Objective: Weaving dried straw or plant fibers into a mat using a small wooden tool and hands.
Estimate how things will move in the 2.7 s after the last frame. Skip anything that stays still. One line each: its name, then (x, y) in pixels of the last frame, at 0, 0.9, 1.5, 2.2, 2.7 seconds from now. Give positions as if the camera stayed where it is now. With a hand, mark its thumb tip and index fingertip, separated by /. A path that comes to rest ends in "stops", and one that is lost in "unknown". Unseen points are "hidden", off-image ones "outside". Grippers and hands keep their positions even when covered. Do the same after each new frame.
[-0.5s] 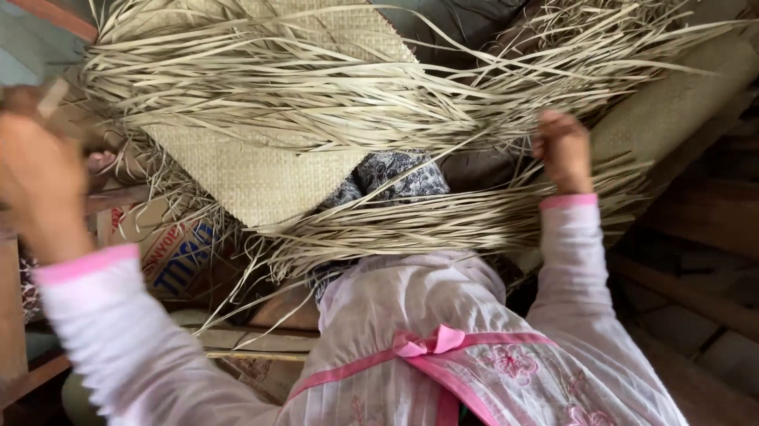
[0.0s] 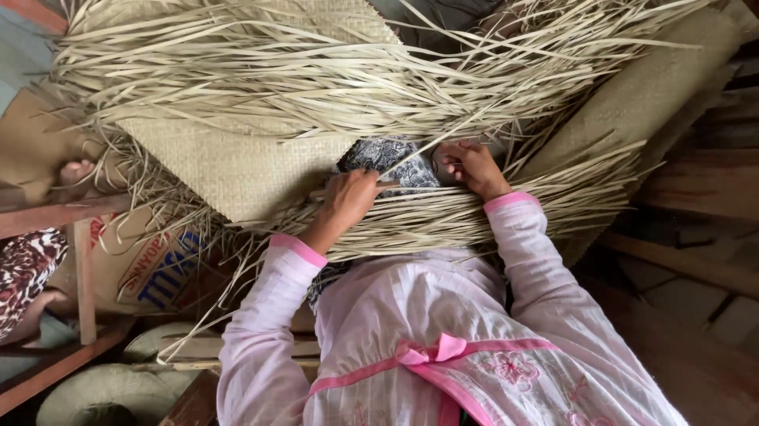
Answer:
small flat wooden tool: (377, 186) (341, 221) (343, 232) (332, 154) (347, 114)
long single straw strip: (409, 159) (467, 208) (465, 199) (434, 164) (437, 162)
partly woven straw mat with loose fringe: (243, 118) (243, 118) (243, 118) (230, 109) (231, 96)
left hand: (380, 192)/(376, 182) (328, 228)/(355, 215) (340, 236)/(358, 223) (349, 162)/(351, 154) (355, 114)/(349, 110)
right hand: (441, 145)/(440, 149) (522, 185)/(515, 204) (537, 85)/(532, 91) (400, 179)/(397, 178) (388, 180)/(386, 186)

